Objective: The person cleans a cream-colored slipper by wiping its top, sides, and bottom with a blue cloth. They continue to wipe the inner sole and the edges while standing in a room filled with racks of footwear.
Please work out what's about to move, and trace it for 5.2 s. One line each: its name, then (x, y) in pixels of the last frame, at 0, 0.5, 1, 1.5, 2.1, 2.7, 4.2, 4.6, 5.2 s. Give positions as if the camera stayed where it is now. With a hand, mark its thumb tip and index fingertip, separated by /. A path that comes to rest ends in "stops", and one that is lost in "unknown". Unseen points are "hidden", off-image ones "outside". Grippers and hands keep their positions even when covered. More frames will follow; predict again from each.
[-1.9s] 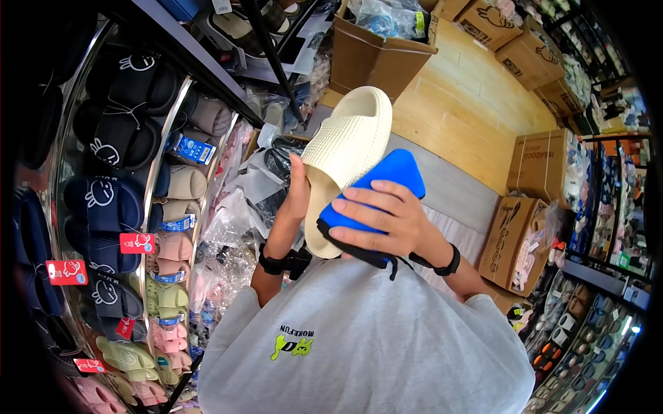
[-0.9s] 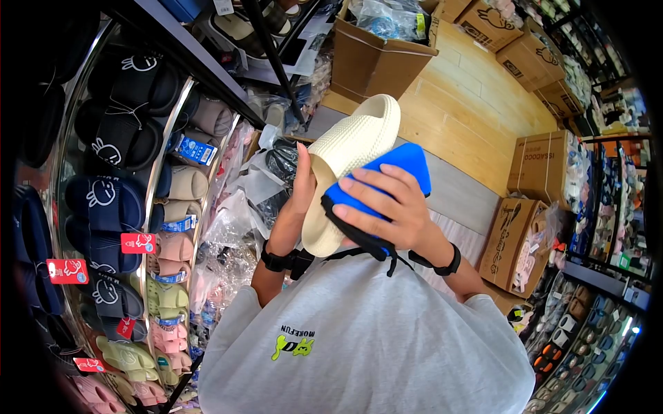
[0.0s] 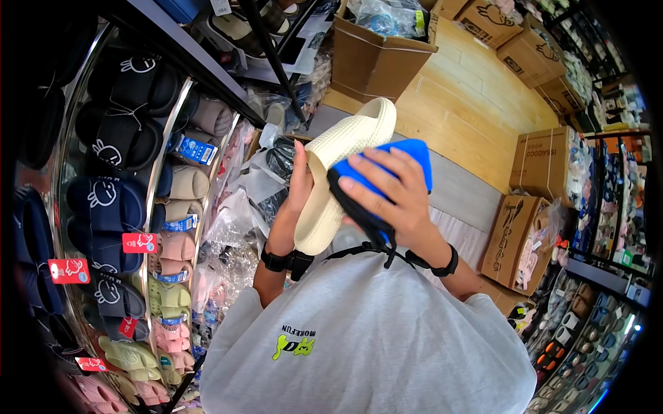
cream slippers with rabbit print: hidden (334, 166) hidden hidden (330, 173) (332, 168) (335, 178) (332, 176) (342, 183)
blue cleaning cloth with black trim: (381, 190) (384, 191) (387, 192) (389, 185) (387, 184) (381, 194) (390, 193) (386, 201) (397, 191)
right hand: (343, 211)/(342, 177) (347, 211)/(349, 174) (351, 209)/(351, 179) (357, 200)/(354, 167) (350, 200)/(348, 169) (346, 211)/(342, 184) (355, 210)/(353, 178) (350, 217)/(348, 186) (363, 206)/(363, 174)

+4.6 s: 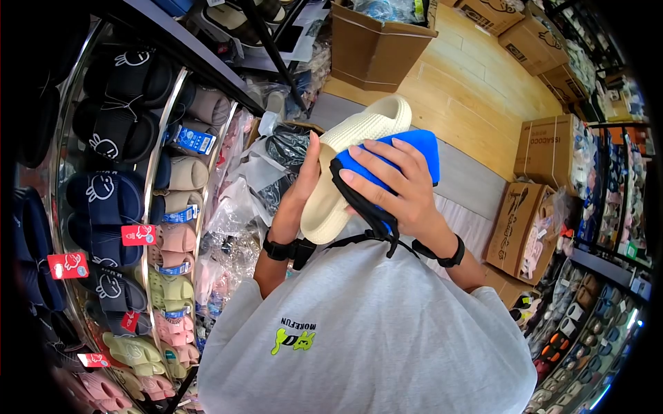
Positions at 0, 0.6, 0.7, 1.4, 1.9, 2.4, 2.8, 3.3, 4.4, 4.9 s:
cream slippers with rabbit print: (330, 158) (341, 166) (346, 168) (341, 164) (342, 162) (352, 149) (346, 144) (346, 143) (349, 168) (340, 160)
blue cleaning cloth with black trim: (385, 181) (396, 170) (402, 165) (390, 176) (393, 166) (387, 181) (402, 174) (394, 179) (408, 166) (397, 180)
left hand: (308, 125)/(355, 134) (311, 128)/(362, 135) (308, 130)/(361, 135) (340, 151)/(343, 129) (334, 145)/(336, 126) (342, 143)/(350, 126) (351, 137)/(356, 117) (338, 154)/(344, 126) (334, 159)/(349, 119) (343, 158)/(353, 118)
right hand: (348, 199)/(344, 165) (361, 187)/(359, 153) (366, 175)/(370, 135) (356, 191)/(356, 153) (360, 179)/(361, 141) (365, 199)/(343, 187) (363, 191)/(363, 160) (360, 198)/(348, 177) (372, 189)/(366, 150) (361, 213)/(346, 179)

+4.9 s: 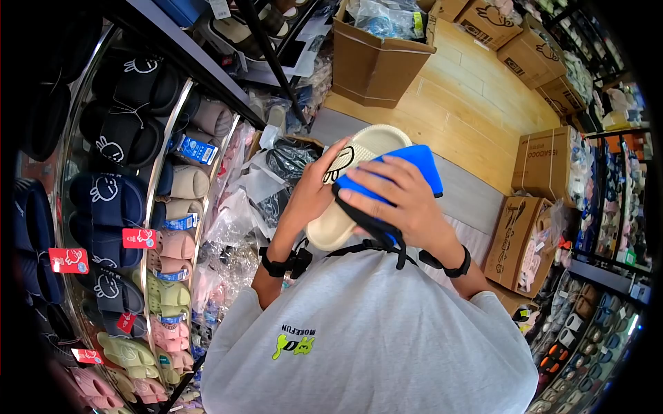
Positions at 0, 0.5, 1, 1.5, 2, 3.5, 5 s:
blue cleaning cloth with black trim: (390, 193) (392, 191) (398, 180) (401, 183) (394, 185) (404, 170) (392, 189)
right hand: (355, 224)/(341, 191) (358, 224)/(343, 191) (362, 208)/(355, 171) (365, 209)/(357, 172) (358, 213)/(348, 179) (372, 195)/(366, 157) (358, 212)/(350, 178)

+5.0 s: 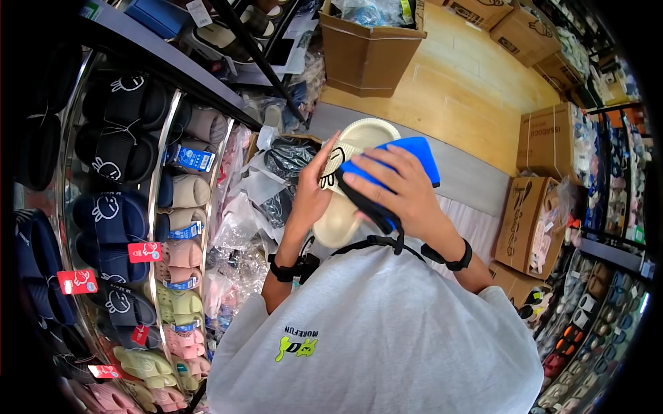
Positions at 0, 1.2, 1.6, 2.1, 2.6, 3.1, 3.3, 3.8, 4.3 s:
cream slippers with rabbit print: (335, 176) (336, 178) (338, 161) (335, 167) (338, 172) (334, 174) (329, 165) (342, 175) (339, 174)
blue cleaning cloth with black trim: (388, 182) (388, 170) (386, 173) (389, 161) (390, 150) (382, 162) (373, 181) (394, 173) (394, 175)
left hand: (334, 174)/(338, 128) (336, 169)/(338, 130) (340, 164)/(342, 127) (336, 161)/(339, 125) (330, 166)/(333, 129) (329, 156)/(334, 135) (328, 161)/(334, 139) (337, 161)/(339, 131) (331, 161)/(324, 122)
right hand: (355, 208)/(344, 175) (359, 199)/(346, 167) (359, 205)/(342, 177) (363, 192)/(347, 158) (361, 175)/(349, 141) (367, 177)/(343, 156) (359, 202)/(330, 192) (366, 197)/(357, 168) (367, 201)/(358, 171)

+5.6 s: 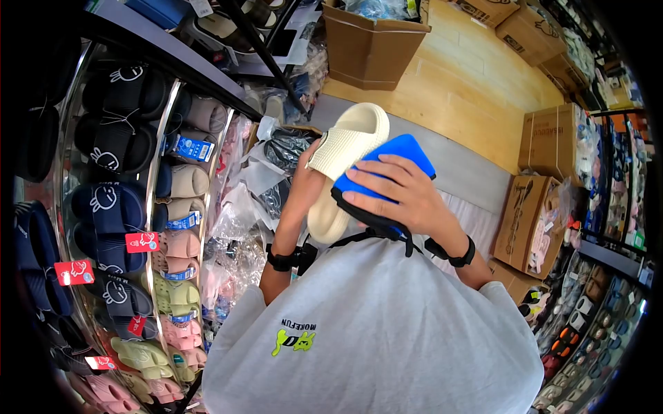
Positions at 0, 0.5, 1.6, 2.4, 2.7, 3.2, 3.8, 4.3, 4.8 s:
left hand: (331, 154)/(340, 136) (330, 151)/(338, 139) (319, 148)/(310, 130) (324, 149)/(295, 110) (325, 150)/(286, 109) (326, 150)/(281, 111) (325, 149)/(313, 114) (324, 153)/(297, 118) (324, 152)/(322, 129)
right hand: (364, 212)/(346, 193) (365, 195)/(349, 174) unknown

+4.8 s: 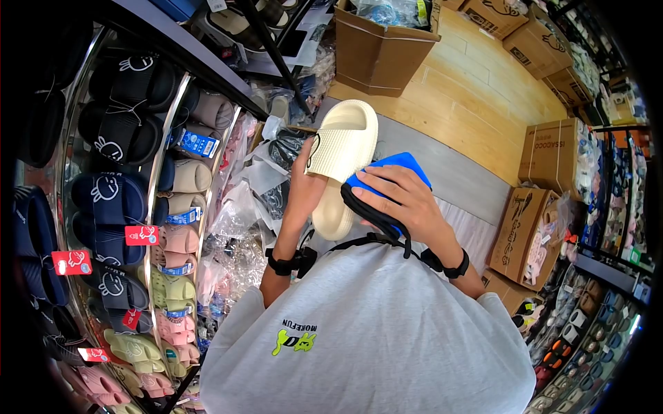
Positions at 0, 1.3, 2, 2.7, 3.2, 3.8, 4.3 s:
cream slippers with rabbit print: (338, 165) (342, 163) (342, 177) (332, 171) (339, 179) (334, 173) (341, 172)
left hand: (331, 155)/(330, 133) (337, 156)/(327, 130) (344, 171)/(341, 139) (338, 173)/(326, 139) (341, 174)/(324, 145) (338, 175)/(324, 148) (344, 172)/(325, 151)

